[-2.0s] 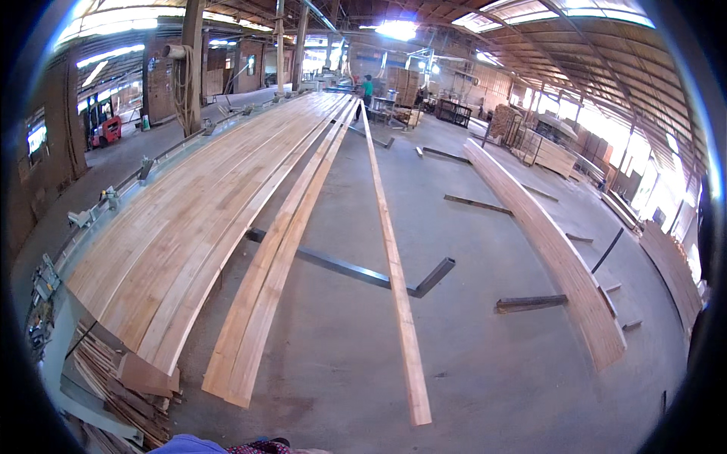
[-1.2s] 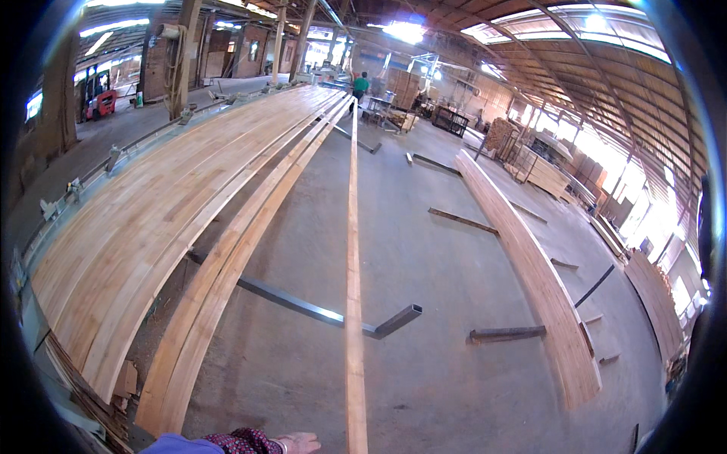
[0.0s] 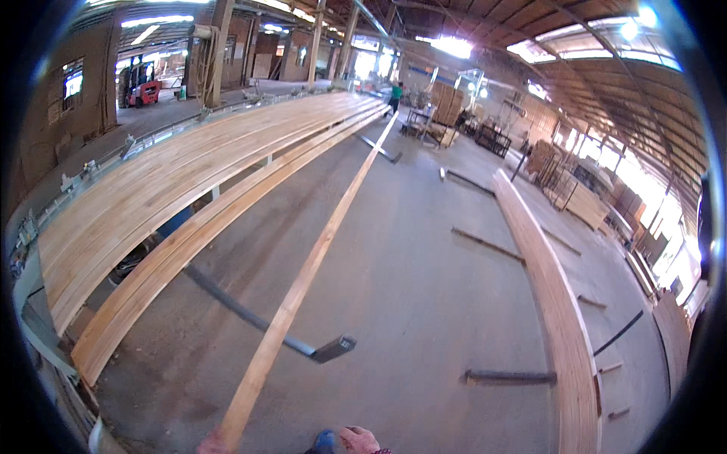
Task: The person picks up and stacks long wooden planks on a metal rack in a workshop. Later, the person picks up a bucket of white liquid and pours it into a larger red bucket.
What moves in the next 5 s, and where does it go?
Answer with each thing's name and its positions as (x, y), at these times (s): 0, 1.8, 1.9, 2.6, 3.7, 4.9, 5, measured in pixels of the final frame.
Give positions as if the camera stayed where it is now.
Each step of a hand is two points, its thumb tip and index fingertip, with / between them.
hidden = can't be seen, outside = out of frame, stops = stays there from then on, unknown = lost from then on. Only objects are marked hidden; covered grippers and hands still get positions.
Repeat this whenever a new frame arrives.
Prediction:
long wooden plank: (301, 286) (355, 187) (357, 184) (375, 157) (396, 171) (342, 179) (342, 184)
left hand: (241, 453)/(211, 421) (348, 225)/(353, 238) (349, 222)/(352, 233) (352, 215)/(348, 220) (356, 200)/(359, 203) (320, 187)/(320, 192) (325, 189)/(323, 193)
right hand: (347, 428)/(343, 429) (429, 282)/(425, 282) (428, 271)/(425, 271) (384, 177)/(385, 171) (393, 186)/(391, 187) (356, 158)/(356, 160) (357, 158)/(357, 160)

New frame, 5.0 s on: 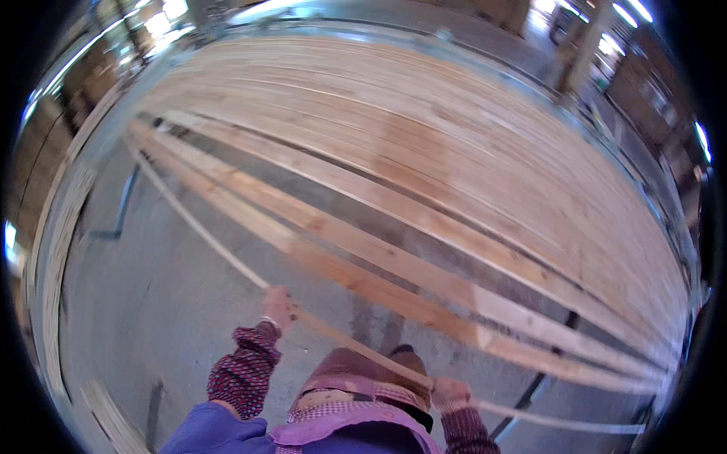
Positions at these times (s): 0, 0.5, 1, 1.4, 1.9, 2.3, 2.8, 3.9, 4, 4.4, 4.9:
long wooden plank: (352, 345) (305, 312) (313, 303) (323, 302) (317, 302) (317, 297) (319, 302) hidden hidden hidden hidden
long wooden plank: (363, 284) (363, 284) (317, 294) (330, 294) (325, 294) (323, 288) (326, 296) hidden hidden hidden hidden
left hand: (294, 298)/(287, 295) (284, 282)/(285, 287) (275, 266)/(288, 269) (280, 261)/(293, 265) (272, 261)/(283, 261) (269, 261)/(280, 258) (272, 263)/(284, 261) (363, 281)/(363, 270) (376, 306)/(379, 293) (403, 353)/(414, 346) (405, 349)/(413, 334)
right hand: (434, 387)/(435, 386) (429, 324)/(433, 319) (430, 315)/(435, 309) (434, 316)/(438, 307) (436, 315)/(440, 306) (438, 312)/(442, 301) (443, 324)/(446, 310) (438, 357)/(432, 340) (435, 358)/(434, 341) (518, 394)/(506, 392) (526, 396)/(518, 379)

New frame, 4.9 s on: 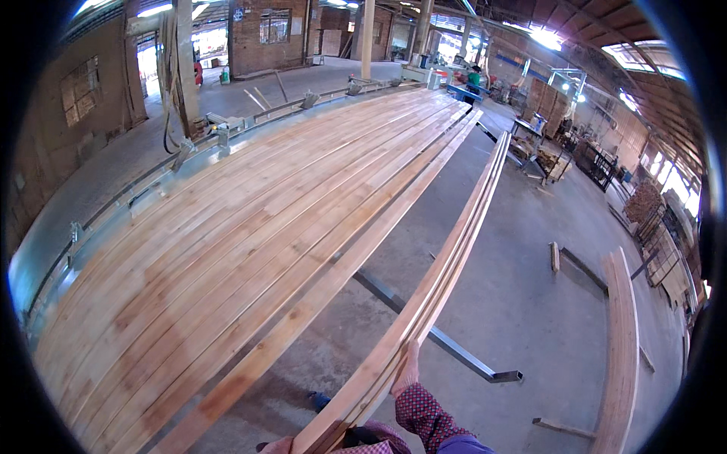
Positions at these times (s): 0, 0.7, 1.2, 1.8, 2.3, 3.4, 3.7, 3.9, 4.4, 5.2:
long wooden plank: (286, 331) (286, 331) (277, 419) hidden hidden hidden hidden hidden hidden hidden
long wooden plank: hidden hidden hidden hidden hidden (244, 275) (242, 281) (263, 332) (308, 394) hidden
bundle of long wooden planks: (369, 386) (330, 426) (298, 452) outside outside (347, 390) (331, 404) (341, 392) (352, 395) (338, 391)
left hand: outside/(306, 444) (307, 443)/(292, 427) (249, 445)/(221, 432) (250, 442)/(228, 435) (260, 450)/outside outside outside/(243, 453) (235, 447)/(207, 432) outside/(250, 452) (224, 447)/(195, 433)
right hand: (413, 342)/(393, 342) (341, 330)/(356, 301) (337, 388)/(329, 375) (248, 326)/(232, 311) (295, 397)/(276, 374) (221, 315)/(219, 304) (208, 300)/(206, 295) (257, 359)/(258, 348) (281, 391)/(274, 377) (266, 369)/(265, 361)

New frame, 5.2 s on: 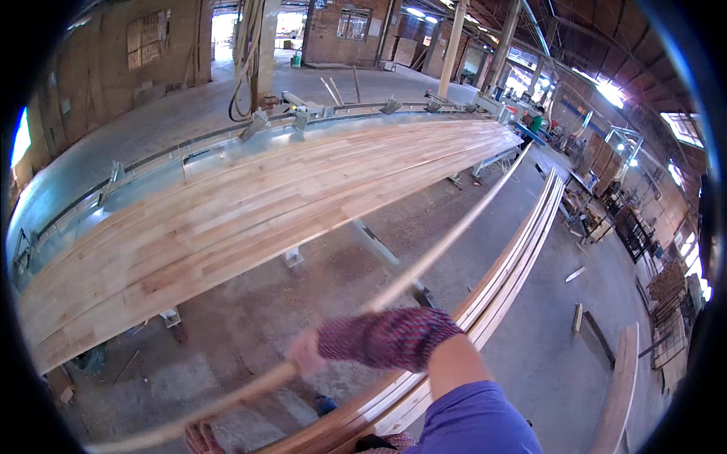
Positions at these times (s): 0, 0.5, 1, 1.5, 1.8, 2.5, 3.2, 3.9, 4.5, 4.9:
bundle of long wooden planks: (375, 411) (371, 412) (311, 446) (289, 444) outside outside hidden hidden hidden hidden
bundle of long wooden planks: hidden hidden hidden hidden hidden hidden hidden (201, 316) (197, 298) (191, 297)
left hand: (237, 445)/(208, 425) outside/(245, 448) (251, 448)/(222, 435) (249, 437)/(240, 441) (254, 433)/(242, 438) (237, 419)/(203, 405) (205, 358)/(173, 328) (198, 330)/(182, 321) (196, 312)/(180, 299) (185, 305)/(165, 269)
right hand: (303, 374)/(302, 365) (281, 354)/(273, 335) (252, 272)/(250, 266) (341, 422)/(339, 399) (258, 245)/(255, 230) (322, 357)/(322, 360) (294, 318)/(283, 302) (255, 267)/(248, 256) (260, 222)/(254, 214) (250, 235)/(249, 232)

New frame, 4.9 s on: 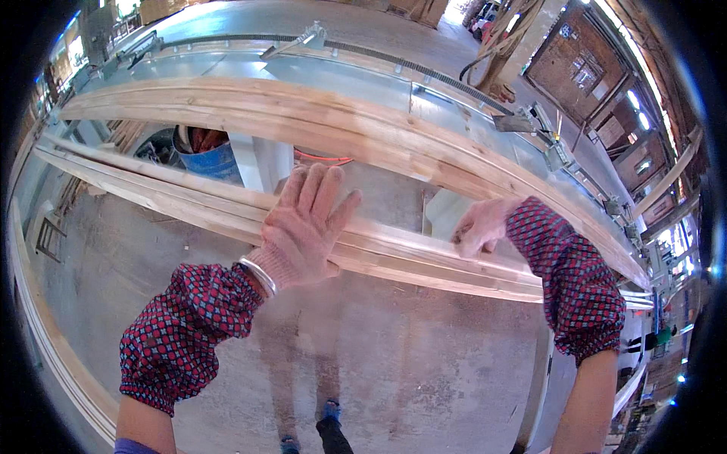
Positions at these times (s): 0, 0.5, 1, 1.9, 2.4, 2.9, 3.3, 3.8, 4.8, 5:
bundle of long wooden planks: (352, 247) (357, 247) (365, 260) (382, 274) (330, 226) (313, 228) (279, 281) (244, 333) (429, 366) (418, 391)
left hand: (342, 256)/(352, 200) (353, 259)/(359, 190) (353, 278)/(349, 220) (351, 273)/(357, 201) (365, 267)/(370, 193) (344, 292)/(366, 230) (319, 349)/(329, 301) (230, 398)/(248, 349) (374, 370)/(348, 357) (368, 402)/(344, 385)
right hand: (467, 238)/(461, 228) (464, 204)/(464, 198) (452, 162)/(460, 144) (444, 140)/(453, 126) (442, 236)/(445, 232) (429, 256)/(441, 252) (414, 306)/(412, 299) (339, 361)/(355, 353) (441, 366)/(451, 365) (438, 398)/(447, 395)

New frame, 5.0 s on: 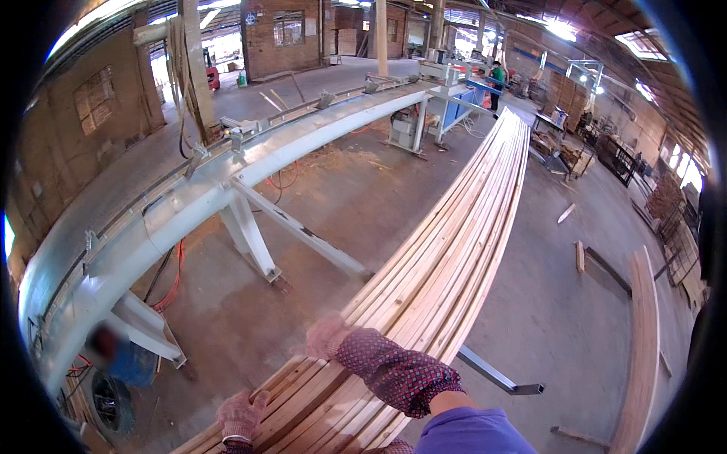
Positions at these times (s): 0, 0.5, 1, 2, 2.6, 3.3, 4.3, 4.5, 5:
bundle of long wooden planks: (420, 346) (471, 392) (491, 421) (393, 246) stops
bundle of long wooden planks: (329, 358) (394, 409) (424, 425) (343, 231) stops
left hand: (264, 395)/(251, 400) (335, 447)/(310, 449) outside (420, 429)/(393, 429) (529, 293)/(515, 275) (527, 262)/(514, 256) (556, 165)/(550, 160) (549, 156)/(544, 152) (556, 161)/(548, 158)
right hand: (293, 350)/(317, 341) (365, 406)/(384, 393) (396, 438)/(407, 420) (544, 433)/(541, 433) (571, 386)/(567, 392) (589, 292)/(585, 300) (594, 238)/(593, 245) (596, 212)/(595, 218) (590, 226)/(588, 230)

